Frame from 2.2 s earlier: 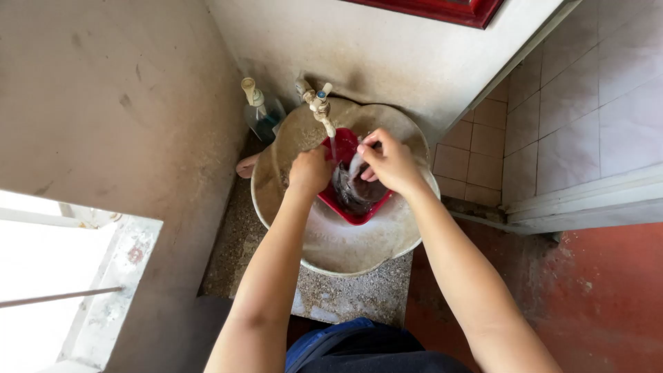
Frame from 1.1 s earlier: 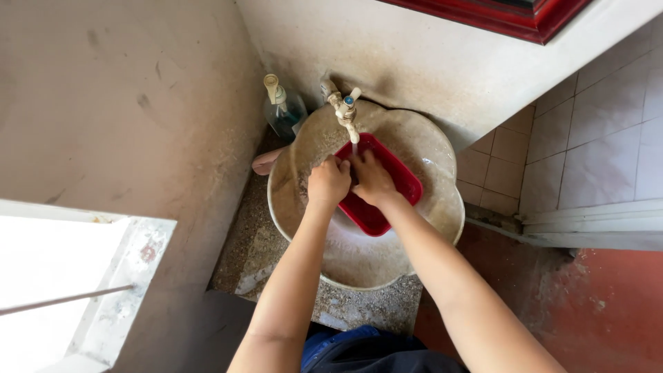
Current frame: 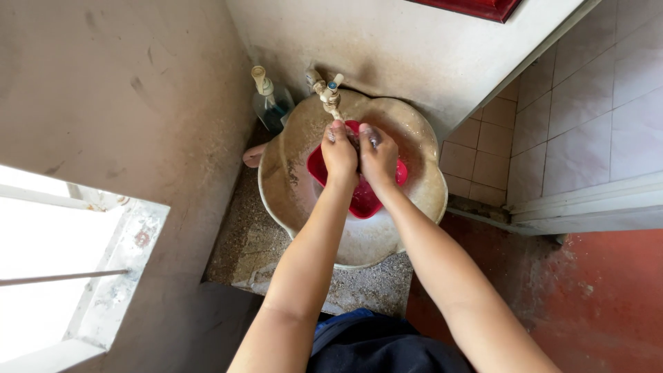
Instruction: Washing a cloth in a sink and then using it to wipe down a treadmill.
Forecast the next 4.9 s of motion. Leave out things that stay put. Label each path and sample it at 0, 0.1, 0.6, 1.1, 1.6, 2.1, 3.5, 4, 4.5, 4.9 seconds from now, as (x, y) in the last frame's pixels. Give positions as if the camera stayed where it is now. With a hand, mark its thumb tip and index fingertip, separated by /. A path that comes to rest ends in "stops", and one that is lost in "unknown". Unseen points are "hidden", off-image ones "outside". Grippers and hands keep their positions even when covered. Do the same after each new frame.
brown and grey cloth: (357, 147) (356, 150) (359, 169) (357, 157) (359, 159) (361, 178) (360, 166) (361, 172) (359, 171) (367, 149)
left hand: (335, 122)/(349, 131) (339, 127)/(345, 125) (367, 210)/(361, 182) (345, 176)/(349, 156) (357, 154)/(341, 166) (348, 138)/(341, 134) (359, 175)/(364, 163) (350, 158)/(353, 134) (345, 164)/(350, 146) (372, 167)/(361, 150)
right hand: (361, 125)/(358, 135) (347, 133)/(358, 142) (383, 186)/(377, 179) (377, 188)/(374, 172) (373, 143)/(373, 165) (362, 168)/(376, 137) (374, 176)/(373, 159) (380, 157)/(370, 142) (373, 181)/(367, 171) (389, 122)/(379, 150)

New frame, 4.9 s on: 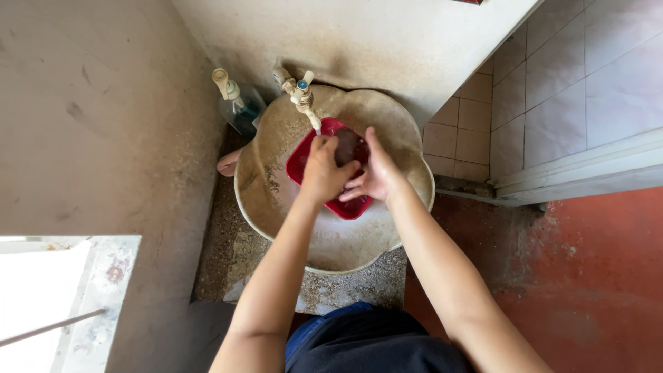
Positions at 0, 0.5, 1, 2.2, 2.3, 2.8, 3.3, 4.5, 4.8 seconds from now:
purple and grey cloth: hidden hidden hidden hidden hidden (354, 157) (353, 172) (384, 183) (391, 186)
brown and grey cloth: (349, 148) (363, 152) (345, 166) (347, 170) (343, 165) (356, 157) (355, 169) (376, 190) (381, 195)
left hand: (356, 168)/(343, 150) (386, 146)/(365, 156) (336, 147)/(324, 137) (324, 150)/(319, 152) (319, 156)/(317, 153) (380, 167)/(354, 156) (342, 138)/(348, 142) (369, 181)/(365, 188) (381, 155)/(383, 157)
right hand: (369, 119)/(362, 146) (354, 133)/(339, 146) (356, 165)/(360, 144) (303, 93)/(294, 77) (301, 93)/(299, 77) (374, 112)/(349, 133) (352, 140)/(362, 136) (318, 198)/(326, 214) (431, 171)/(413, 170)

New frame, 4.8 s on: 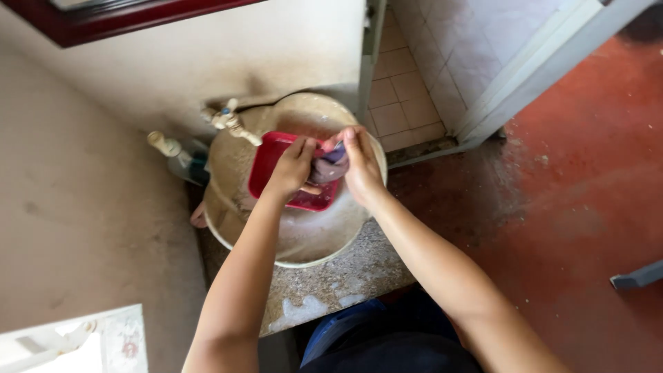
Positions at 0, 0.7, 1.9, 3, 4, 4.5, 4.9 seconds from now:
purple and grey cloth: (331, 159) outside outside outside outside outside outside
brown and grey cloth: (327, 170) outside outside outside outside outside outside
left hand: (313, 139)/(318, 141) outside outside outside outside outside outside
right hand: (350, 128)/(339, 136) outside outside outside outside outside outside

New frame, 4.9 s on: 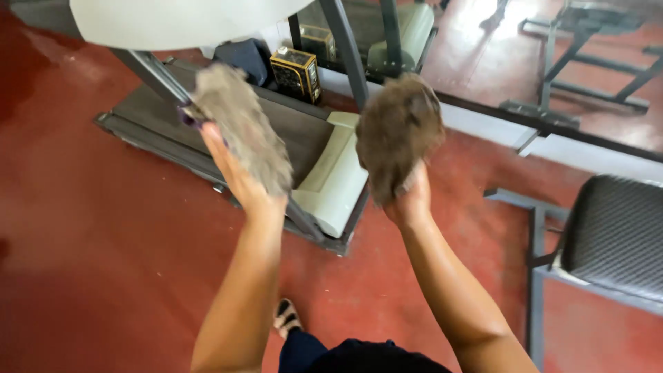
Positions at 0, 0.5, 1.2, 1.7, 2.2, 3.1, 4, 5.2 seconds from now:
purple and grey cloth: (238, 130) (183, 1) outside outside (155, 7) outside outside outside
brown and grey cloth: (399, 133) outside outside (103, 1) outside outside outside outside
left hand: (217, 122)/(214, 100) outside outside outside (186, 4)/outside outside outside (121, 19)/outside
right hand: (415, 158)/(417, 137) (240, 13)/outside outside (92, 19)/outside outside outside outside outside

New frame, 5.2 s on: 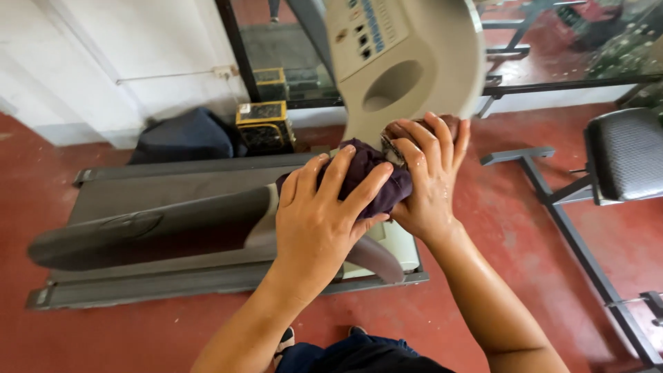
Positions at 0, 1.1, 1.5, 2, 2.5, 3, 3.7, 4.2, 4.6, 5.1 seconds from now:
purple and grey cloth: (357, 181) (224, 221) (162, 241) (37, 253) (38, 227) (135, 137) (287, 65) (361, 24) outside outside
brown and grey cloth: (420, 140) (296, 191) (252, 213) (96, 228) (64, 209) (111, 152) (395, 130) (405, 86) (415, 7) outside
left hand: (378, 214)/(386, 162) (265, 245)/(233, 180) (181, 261)/(147, 203) (41, 283)/(39, 216) (4, 245)/(70, 214) (109, 105)/(153, 120) (285, 43)/(301, 54) (360, 47)/(381, 16) (384, 17)/outside outside
right hand: (374, 175)/(393, 139) (267, 209)/(266, 176) (221, 242)/(211, 192) (71, 261)/(64, 209) (29, 202)/(61, 211) (116, 131)/(127, 110) (385, 115)/(428, 95) (403, 74)/(438, 65) outside outside

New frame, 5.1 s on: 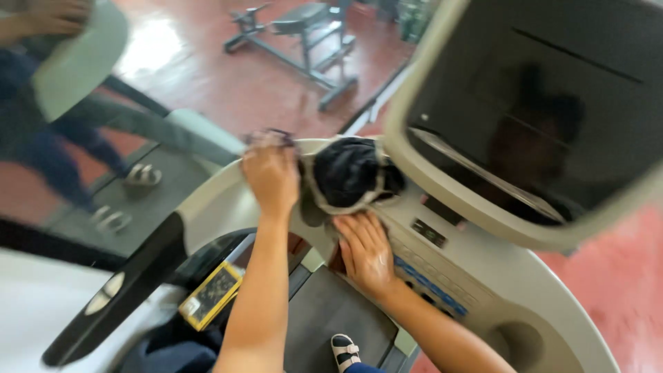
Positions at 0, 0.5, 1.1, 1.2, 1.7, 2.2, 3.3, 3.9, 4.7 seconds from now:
purple and grey cloth: (269, 147) (181, 222) (136, 273) (155, 253) (236, 174) (109, 289) (259, 180) (312, 205) (366, 237)
brown and grey cloth: (354, 233) (216, 193) (166, 231) (210, 199) (293, 156) (146, 249) (321, 211) (367, 256) (450, 292)
black cloth cap with beige trim: (350, 173) (350, 173) (350, 173) (350, 173) (350, 173) (350, 173) (350, 173) (350, 173) (380, 188)
left hand: (291, 149)/(278, 136) (209, 234)/(183, 198) (167, 279)/(126, 254) (191, 253)/(153, 224) (254, 160)/(254, 165) (142, 279)/(109, 261) (295, 188)/(293, 162) (336, 212)/(335, 211) (422, 246)/(429, 221)
right hand: (340, 239)/(335, 216) (192, 196)/(191, 172) (138, 253)/(142, 220) (185, 203)/(192, 175) (265, 139)/(289, 146) (116, 262)/(124, 248) (323, 211)/(310, 188) (385, 259)/(383, 236) (421, 292)/(440, 268)

